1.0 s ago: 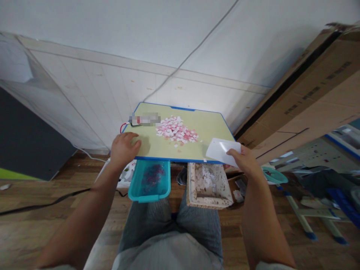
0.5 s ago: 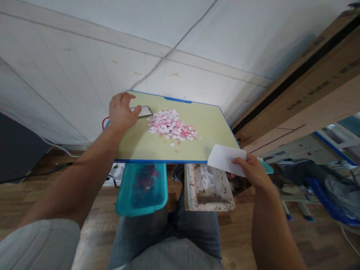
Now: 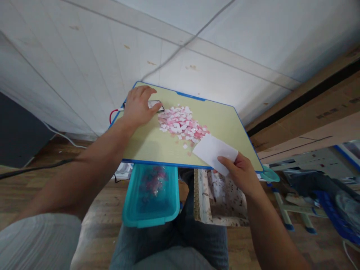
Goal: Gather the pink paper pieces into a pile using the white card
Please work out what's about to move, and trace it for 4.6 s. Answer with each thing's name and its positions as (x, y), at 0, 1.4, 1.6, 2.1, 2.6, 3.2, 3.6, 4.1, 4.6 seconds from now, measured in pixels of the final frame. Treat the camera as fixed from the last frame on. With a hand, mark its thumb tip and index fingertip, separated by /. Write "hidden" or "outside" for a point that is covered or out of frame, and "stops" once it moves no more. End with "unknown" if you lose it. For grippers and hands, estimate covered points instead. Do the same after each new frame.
white card: (215, 154) (201, 160) (197, 144) (191, 134) (191, 133) (192, 134) (191, 134) stops
left hand: (160, 105)/(157, 92) (159, 106)/(155, 94) (158, 106)/(156, 95) (159, 106)/(155, 96) (158, 106)/(156, 97) (141, 100)/(137, 94) (152, 129)/(154, 125) (152, 138)/(156, 134) (151, 136)/(155, 132)
right hand: (218, 159)/(216, 155) (205, 163)/(204, 158) (200, 150)/(200, 145) (194, 139)/(195, 136) (193, 138)/(195, 135) (194, 138)/(194, 135) (196, 138)/(196, 134) (196, 140)/(195, 134) (193, 141)/(193, 135)

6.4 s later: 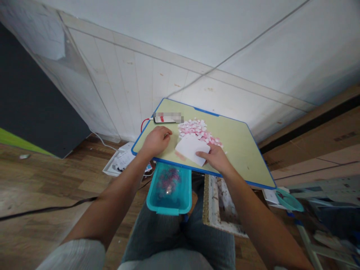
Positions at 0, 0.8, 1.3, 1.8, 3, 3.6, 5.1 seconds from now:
white card: (192, 149) (190, 155) (222, 149) (218, 158) (212, 151) (235, 165) (229, 163)
small white paper scrap: hidden hidden (197, 157) (197, 157) (197, 157) (197, 157) (216, 162)
right hand: (198, 153)/(199, 152) (196, 159)/(194, 156) (224, 155)/(224, 151) (222, 163)/(221, 162) (214, 156)/(213, 154) (239, 170)/(238, 167) (238, 170)/(236, 167)

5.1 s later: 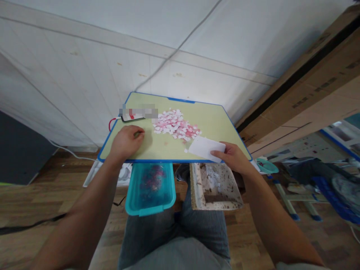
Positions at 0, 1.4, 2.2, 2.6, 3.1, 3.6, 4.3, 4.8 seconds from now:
white card: (206, 149) hidden (228, 157) (227, 152) (232, 151) (229, 151) (226, 150) (219, 139)
small white paper scrap: (186, 151) hidden (208, 159) (207, 154) stops

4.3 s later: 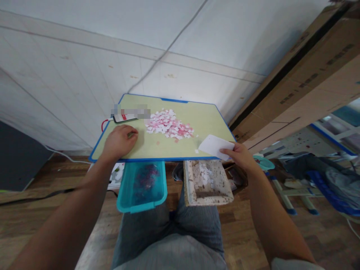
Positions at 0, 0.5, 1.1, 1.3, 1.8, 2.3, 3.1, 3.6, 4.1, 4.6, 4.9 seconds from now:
white card: (216, 147) (209, 137) (209, 141) (213, 147) (218, 149) (204, 143) (178, 144) (169, 145) (165, 149) (156, 148) (158, 149)
right hand: (222, 151)/(220, 147) (214, 141)/(212, 138) (215, 147)/(214, 145) (220, 151)/(219, 150) (227, 153)/(224, 152) (210, 148)/(209, 147) (185, 149)/(185, 147) (175, 149)/(175, 146) (170, 154)/(171, 152) (164, 153)/(163, 150) (166, 153)/(164, 150)

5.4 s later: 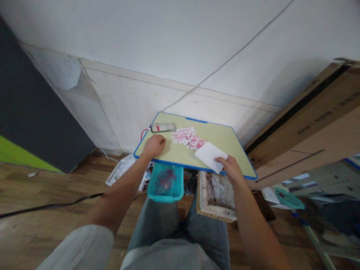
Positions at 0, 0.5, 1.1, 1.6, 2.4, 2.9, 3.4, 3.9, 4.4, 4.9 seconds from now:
white card: (211, 157) (214, 159) (215, 160) (214, 160) (209, 130) (210, 136) (209, 136) (209, 142) (213, 149) (219, 155)
small white paper scraps: hidden hidden hidden hidden hidden hidden hidden (196, 145) (196, 150) (201, 155)
left hand: (163, 142)/(166, 142) (164, 141)/(166, 142) (165, 143)/(166, 140) (165, 142)/(166, 140) (177, 122)/(177, 124) (180, 146)/(179, 150) stops
right hand: (216, 160)/(214, 156) (220, 161)/(217, 158) (220, 162)/(217, 159) (219, 161)/(217, 158) (212, 130)/(212, 129) (214, 136)/(211, 134) (213, 136)/(212, 134) (212, 141)/(213, 141) (217, 152)/(218, 152) (222, 157)/(224, 157)

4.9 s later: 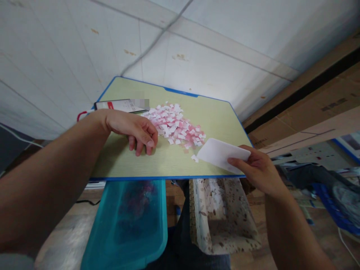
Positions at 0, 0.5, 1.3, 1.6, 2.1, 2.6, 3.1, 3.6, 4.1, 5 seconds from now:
white card: (223, 155) (235, 159) (239, 168) (241, 167) (246, 160) (244, 166) (224, 166) (208, 170) (199, 170) (182, 171)
small white paper scraps: (195, 158) (207, 157) (210, 164) (214, 163) (220, 170) hidden hidden hidden hidden hidden
left hand: (152, 147)/(154, 150) (154, 147)/(155, 149) (155, 145)/(154, 148) (155, 146)/(154, 146) (158, 141)/(152, 143) (119, 150)/(118, 140) (118, 150)/(119, 138) (115, 151)/(118, 139) (113, 151)/(116, 140) (112, 152)/(115, 141)
right hand: (231, 160)/(232, 158) (241, 163)/(243, 160) (248, 175)/(250, 172) (250, 174)/(253, 171) (255, 168)/(252, 160) (252, 169)/(245, 161) (233, 172)/(230, 165) (215, 177)/(214, 170) (206, 177)/(206, 168) (191, 179)/(190, 166)

